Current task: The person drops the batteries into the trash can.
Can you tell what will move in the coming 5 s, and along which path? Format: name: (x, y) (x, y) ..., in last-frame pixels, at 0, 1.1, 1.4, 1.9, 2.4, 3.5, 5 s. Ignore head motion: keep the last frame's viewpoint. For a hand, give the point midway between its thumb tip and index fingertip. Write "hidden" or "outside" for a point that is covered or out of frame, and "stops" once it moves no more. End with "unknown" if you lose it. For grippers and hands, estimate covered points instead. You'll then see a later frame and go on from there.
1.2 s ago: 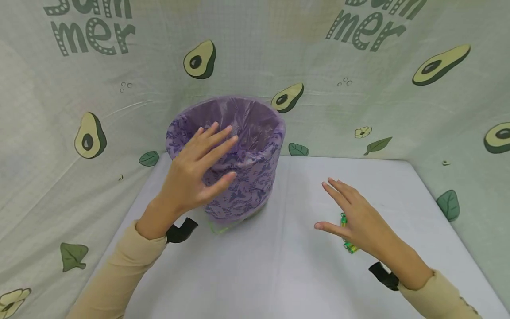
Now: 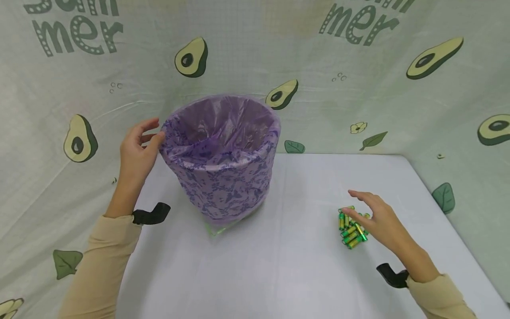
green and gold battery: hidden (369, 228) (369, 228) (368, 227) (368, 228) (364, 202) (248, 141)
right hand: (352, 205) (381, 225) (380, 226) (377, 230) (378, 234) (374, 206) (251, 139)

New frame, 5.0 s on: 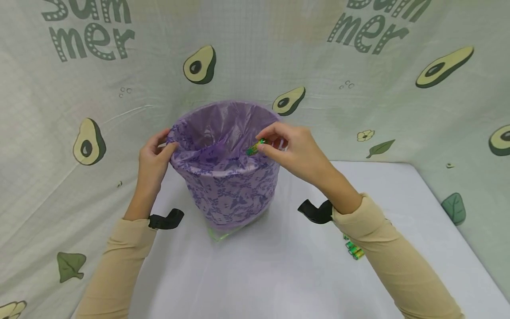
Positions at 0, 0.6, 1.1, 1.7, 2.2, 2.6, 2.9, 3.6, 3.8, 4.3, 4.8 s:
right hand: (259, 145) (231, 158) (242, 154) (281, 146) (317, 154) (338, 169) (352, 181) (373, 203) (377, 210) (382, 229) (381, 241)

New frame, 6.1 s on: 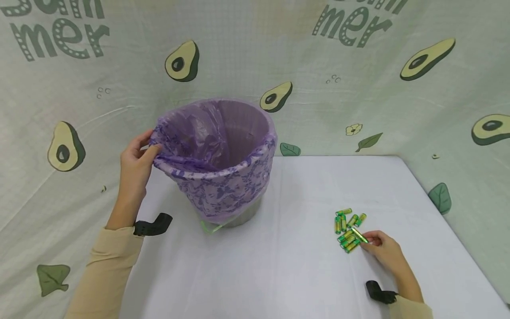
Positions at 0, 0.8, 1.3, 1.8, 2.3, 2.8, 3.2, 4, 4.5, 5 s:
green and gold battery: (359, 235) (358, 232) (360, 227) (361, 206) (341, 180) (303, 155) (263, 148) hidden hidden hidden
right hand: (369, 243) (371, 238) (374, 232) (374, 210) (355, 182) (318, 154) (275, 146) (247, 156) (264, 153) (305, 155)

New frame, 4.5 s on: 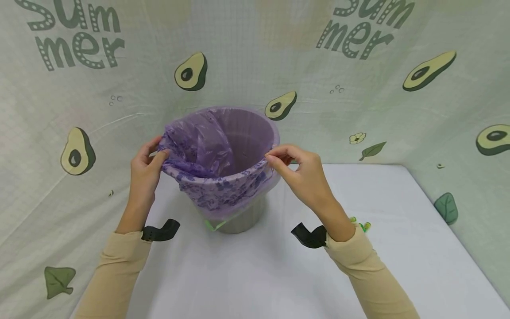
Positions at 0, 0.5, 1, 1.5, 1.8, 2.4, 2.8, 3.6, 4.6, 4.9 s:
right hand: (269, 160) (308, 162) (348, 176) (369, 195) (375, 206) (379, 220) (377, 224) (370, 227) (373, 227) (370, 218)

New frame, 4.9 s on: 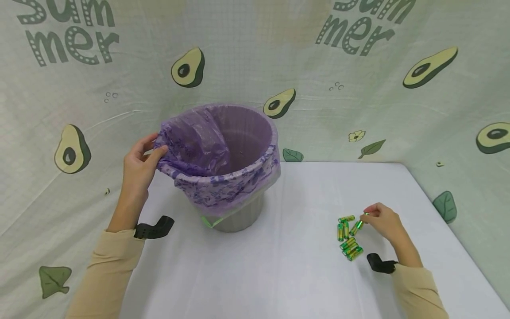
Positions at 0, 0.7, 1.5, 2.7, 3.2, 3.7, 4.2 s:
green and gold battery: (361, 222) (340, 187) (291, 142) (211, 135) hidden hidden hidden
right hand: (369, 216) (351, 182) (297, 130) (206, 101) (216, 101) (249, 105) (289, 119)

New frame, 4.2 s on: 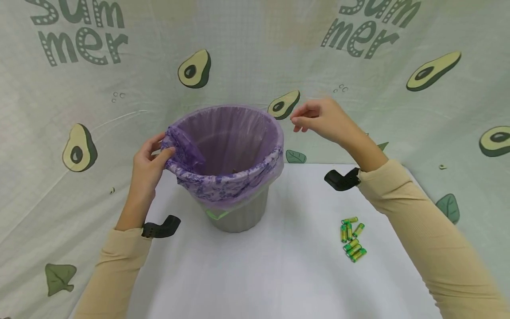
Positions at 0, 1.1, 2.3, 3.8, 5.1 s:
green and gold battery: (359, 255) (359, 255) (359, 255) (358, 256) (341, 199)
right hand: (295, 120) (348, 196) (368, 248) (366, 262) (348, 198)

